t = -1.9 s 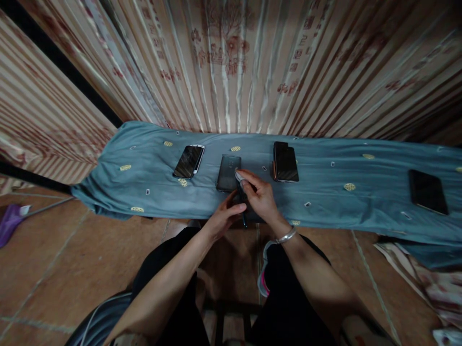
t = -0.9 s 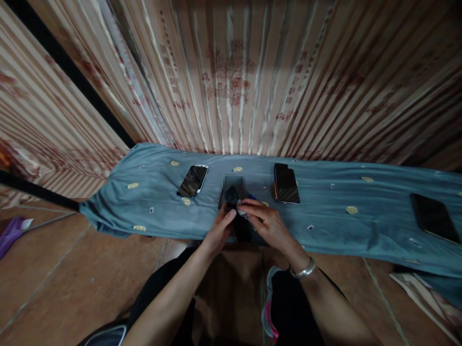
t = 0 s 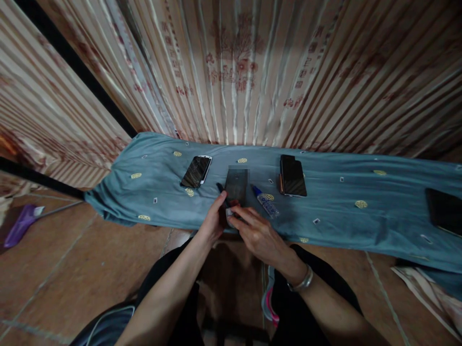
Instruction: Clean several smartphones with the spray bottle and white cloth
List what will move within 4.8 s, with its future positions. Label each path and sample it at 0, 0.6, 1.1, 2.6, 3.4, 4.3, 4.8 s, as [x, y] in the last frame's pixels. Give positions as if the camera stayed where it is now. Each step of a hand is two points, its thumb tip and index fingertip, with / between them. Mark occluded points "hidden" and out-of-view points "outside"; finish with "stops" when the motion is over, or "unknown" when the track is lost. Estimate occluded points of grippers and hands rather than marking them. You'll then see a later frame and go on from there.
dark blue smartphone: [225, 200] [219, 204] [218, 204] [238, 230] hidden [240, 227] [235, 221]
small white cloth: [230, 214] [230, 228] [239, 222] [236, 203] [243, 200] [242, 196] [233, 202]
left hand: [227, 190]/[231, 198] [203, 184]/[224, 192] [197, 185]/[221, 190] [231, 201]/[242, 196] unknown
right hand: [241, 226]/[222, 219] [241, 232]/[224, 232] [247, 222]/[235, 226] [247, 214]/[231, 197] [250, 206]/[237, 192] [250, 206]/[236, 191] [242, 213]/[226, 201]

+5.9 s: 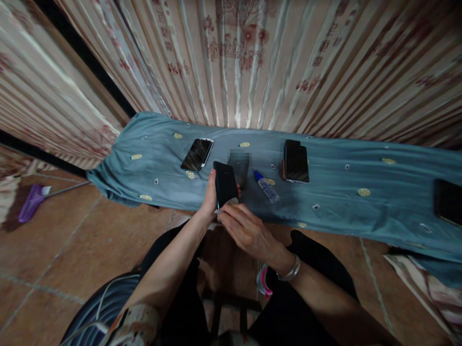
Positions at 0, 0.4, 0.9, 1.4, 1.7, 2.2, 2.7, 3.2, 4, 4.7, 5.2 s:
dark blue smartphone: [226, 186] [221, 188] [221, 188] [230, 194] [235, 197] [239, 201] [245, 210] [244, 208] [236, 207] hidden hidden
small white cloth: [223, 209] [230, 206] [240, 209] [244, 192] [249, 187] [253, 181] [249, 179] [256, 180] [237, 184] [238, 183] [235, 187]
left hand: [211, 171]/[236, 177] [204, 170]/[231, 172] [206, 171]/[232, 173] [217, 176]/[241, 177] [224, 179]/[242, 180] [228, 181]/[250, 187] [239, 186]/[263, 197] [236, 184]/[261, 199] [232, 182]/[246, 178] unknown
right hand: [227, 224]/[215, 218] [237, 216]/[225, 209] [240, 205]/[234, 200] [245, 194]/[240, 191] [250, 188]/[244, 186] [254, 183]/[248, 181] [253, 182]/[243, 176] [258, 181]/[249, 179] [246, 193]/[233, 183] [246, 194]/[234, 186] [244, 198]/[229, 189]

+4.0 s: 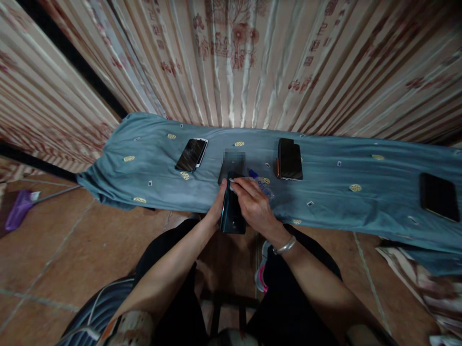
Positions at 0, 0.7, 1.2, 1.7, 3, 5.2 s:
dark blue smartphone: [232, 207] hidden hidden hidden [219, 188] [237, 206]
small white cloth: [232, 184] [233, 183] [230, 187] [226, 199] [228, 198] [240, 179]
right hand: [240, 192]/[227, 183] [241, 193]/[228, 185] [238, 197]/[224, 189] [232, 210]/[216, 203] [234, 206]/[219, 198] [245, 183]/[234, 172]

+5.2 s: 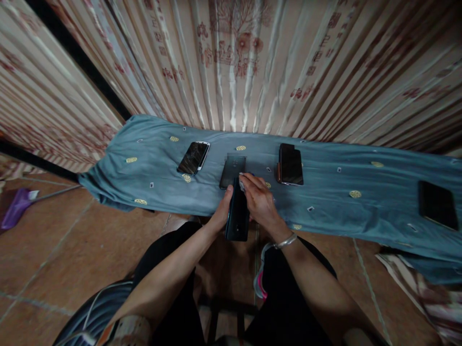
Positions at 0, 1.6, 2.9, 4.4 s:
dark blue smartphone: [238, 210] [226, 192] [220, 192] [240, 207]
small white cloth: [242, 183] [223, 200] [233, 201] [249, 183]
left hand: [231, 185]/[249, 191] [216, 181]/[236, 183] [205, 177]/[233, 178] [229, 187]/[257, 199]
right hand: [247, 187]/[235, 176] [226, 217]/[210, 204] [239, 204]/[228, 197] [254, 185]/[244, 179]

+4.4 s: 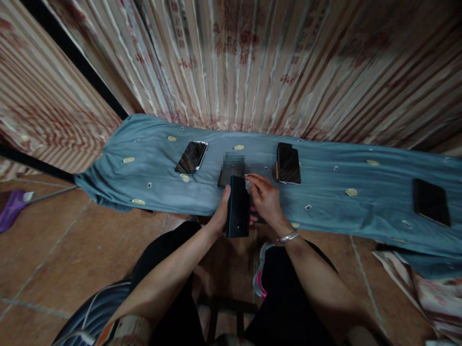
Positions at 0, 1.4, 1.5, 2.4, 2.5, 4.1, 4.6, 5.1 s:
dark blue smartphone: [238, 207] [241, 216] [241, 214] [235, 192] [233, 191] [226, 192] [224, 189] [222, 186]
small white cloth: [248, 183] [239, 182] [240, 182] [243, 172] [239, 172] [222, 178] [235, 171] [218, 197]
left hand: [227, 187]/[255, 198] [236, 192]/[258, 201] [235, 190]/[258, 202] [223, 173]/[243, 177] [220, 172]/[239, 174] [219, 170]/[230, 170] unknown
right hand: [252, 184]/[242, 179] [243, 184]/[233, 178] [244, 184]/[235, 177] [244, 174]/[238, 168] [240, 174]/[234, 170] [228, 188]/[215, 176] [241, 180]/[229, 167] [226, 208]/[211, 196]

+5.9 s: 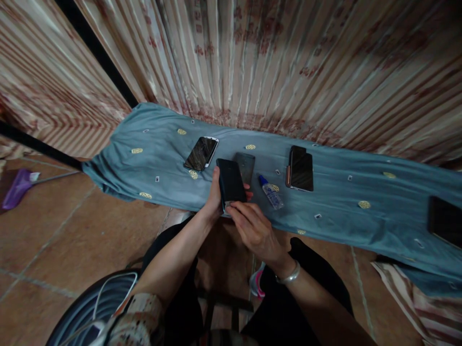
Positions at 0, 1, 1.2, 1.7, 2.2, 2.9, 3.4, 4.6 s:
dark blue smartphone: [230, 185] [227, 185] [227, 185] [235, 191] [241, 196] [244, 199] [237, 195] [237, 194]
small white cloth: [227, 208] [246, 209] [245, 209] [248, 193] [251, 189] [251, 184] [242, 195] [239, 200]
left hand: [215, 169]/[244, 175] [211, 168]/[239, 169] [213, 168]/[239, 169] [222, 172]/[247, 175] [231, 177]/[250, 177] [235, 178]/[250, 176] [230, 172]/[248, 178] [228, 172]/[249, 182]
right hand: [237, 220]/[223, 208] [250, 207]/[243, 195] [249, 207]/[242, 195] [253, 198]/[244, 187] [256, 191]/[246, 182] [256, 188]/[246, 178] [249, 203]/[234, 191] [249, 207]/[232, 199]

